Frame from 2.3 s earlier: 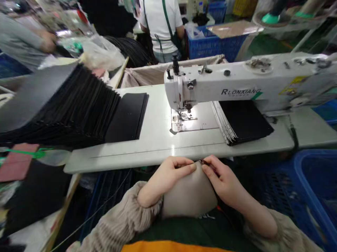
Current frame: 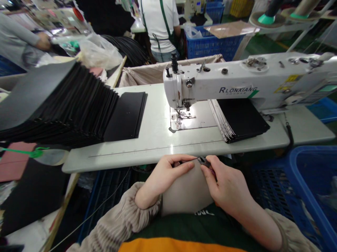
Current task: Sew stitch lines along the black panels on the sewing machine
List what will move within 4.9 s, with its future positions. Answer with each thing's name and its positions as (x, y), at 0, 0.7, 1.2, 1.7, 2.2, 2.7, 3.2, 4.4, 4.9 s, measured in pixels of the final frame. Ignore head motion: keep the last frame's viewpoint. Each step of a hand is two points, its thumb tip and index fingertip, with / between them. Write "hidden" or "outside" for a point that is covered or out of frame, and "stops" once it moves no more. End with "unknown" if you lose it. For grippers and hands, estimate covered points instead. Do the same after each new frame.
small thread snips: (204, 162) (202, 163) (201, 161) (201, 161) (201, 161) (198, 160) (195, 164) (210, 154) (198, 162)
left hand: (195, 164)/(198, 160) (196, 165)/(198, 170) (195, 163)/(196, 167) (193, 161)/(194, 160) (193, 162)/(193, 164) (193, 164)/(190, 166) (191, 165)/(187, 165) (192, 164)/(189, 163) (190, 162)/(189, 162)
right hand: (205, 168)/(207, 169) (203, 169)/(203, 167) (204, 165)/(203, 168) (201, 166)/(204, 170) (200, 166)/(202, 168) (201, 166)/(202, 171) (197, 170)/(197, 171) (203, 157)/(206, 164) (197, 168)/(199, 168)

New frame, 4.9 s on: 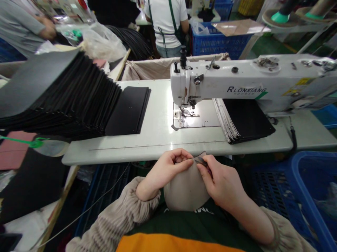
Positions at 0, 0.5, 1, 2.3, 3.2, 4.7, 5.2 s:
black panel with grey backing: (186, 188) (186, 187) (185, 188) (185, 188) (185, 189) (165, 177) (156, 167)
small thread snips: (202, 162) (201, 161) (200, 161) (203, 165) (200, 163) (193, 139) (224, 144)
left hand: (194, 161)/(192, 161) (194, 161)/(192, 161) (195, 162)/(193, 163) (192, 166)/(194, 164) (196, 166)/(197, 167) (172, 140)/(171, 153) (154, 129)/(155, 138)
right hand: (201, 167)/(202, 168) (200, 167)/(201, 166) (200, 166)/(201, 170) (202, 170)/(202, 170) (201, 169)/(202, 172) (178, 145)/(177, 145) (209, 150)/(211, 152)

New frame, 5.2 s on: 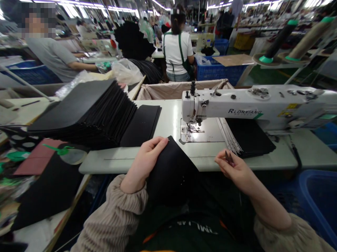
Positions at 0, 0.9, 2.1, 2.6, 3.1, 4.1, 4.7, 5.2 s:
black panel with grey backing: (171, 175) (192, 178) (185, 172) (190, 175) (188, 174) stops
small thread snips: (229, 157) (215, 161) (213, 153) (207, 151) (220, 144) (206, 156) (216, 156) (214, 152)
left hand: (171, 141)/(170, 150) (194, 149)/(192, 158) (186, 143)/(183, 151) (190, 146)/(188, 154) (190, 146)/(187, 154) (189, 143)/(185, 150) (187, 141)/(184, 148) (191, 141)/(186, 149)
right hand: (216, 162)/(217, 165) (210, 158)/(212, 160) (201, 149)/(202, 148) (199, 147)/(199, 148) (211, 141)/(209, 140) (203, 157)/(201, 156) (210, 155)/(205, 153) (212, 151)/(211, 152)

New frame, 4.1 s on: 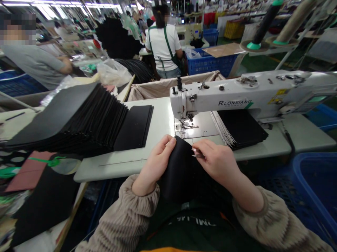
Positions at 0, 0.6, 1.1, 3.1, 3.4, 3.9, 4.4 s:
black panel with grey backing: (180, 170) (180, 169) (181, 170) (118, 182) (155, 161) (171, 155) (170, 157)
small thread snips: (197, 152) (207, 150) (205, 146) (195, 154) (184, 140) (202, 128) (199, 119)
left hand: (178, 140)/(176, 148) (176, 139)/(175, 146) (180, 138)/(176, 147) (94, 110)/(107, 121) (168, 134)/(168, 136) (181, 134)/(182, 134) (180, 133)/(180, 132)
right hand: (195, 153)/(193, 152) (200, 150)/(196, 148) (204, 146)/(203, 147) (187, 152)/(181, 149) (186, 141)/(180, 135) (194, 127)/(189, 130) (191, 117)/(189, 123)

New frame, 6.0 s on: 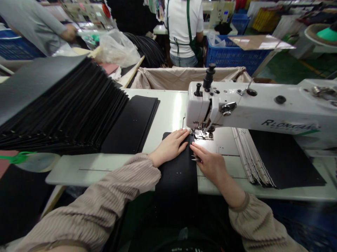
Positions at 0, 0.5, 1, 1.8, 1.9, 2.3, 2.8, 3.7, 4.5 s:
black panel with grey backing: (177, 173) (176, 171) (177, 172) (178, 173) (179, 175) (179, 189) (178, 208) (182, 216) (182, 218)
small thread snips: (196, 159) (196, 158) (196, 158) (198, 160) (203, 159) (203, 153) (217, 165) (230, 181) (231, 172)
left hand: (187, 143)/(191, 132) (189, 147)/(192, 132) (189, 146)/(192, 131) (188, 148)/(191, 132) (187, 151)/(189, 133) (189, 155)/(188, 153) (197, 168)/(196, 169) (201, 173)/(202, 171) (204, 173)/(204, 172)
right hand: (197, 157)/(190, 146) (198, 156)/(191, 145) (198, 156)/(191, 145) (198, 157)/(191, 147) (198, 157)/(194, 149) (194, 157)/(194, 153) (203, 169)/(203, 170) (215, 179)/(212, 178) (221, 176)/(223, 180)

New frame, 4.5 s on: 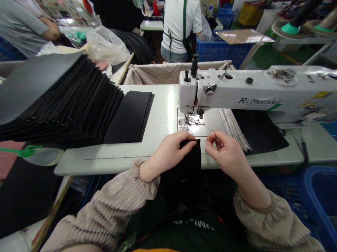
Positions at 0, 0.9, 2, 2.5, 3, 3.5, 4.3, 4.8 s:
black panel with grey backing: (181, 176) (162, 150) (172, 153) (173, 154) stops
small thread snips: (216, 140) (196, 172) (214, 120) (212, 120) (191, 139) (191, 138) (191, 138) (208, 120)
left hand: (195, 142)/(196, 143) (162, 123)/(161, 121) (184, 123)/(184, 124) (183, 129)/(186, 126) stops
right hand: (209, 144)/(210, 147) (185, 174)/(183, 177) (205, 116)/(196, 121) (201, 120)/(195, 125) (190, 137)/(184, 130) (192, 137)/(184, 128) (192, 135)/(185, 128) (201, 118)/(204, 122)

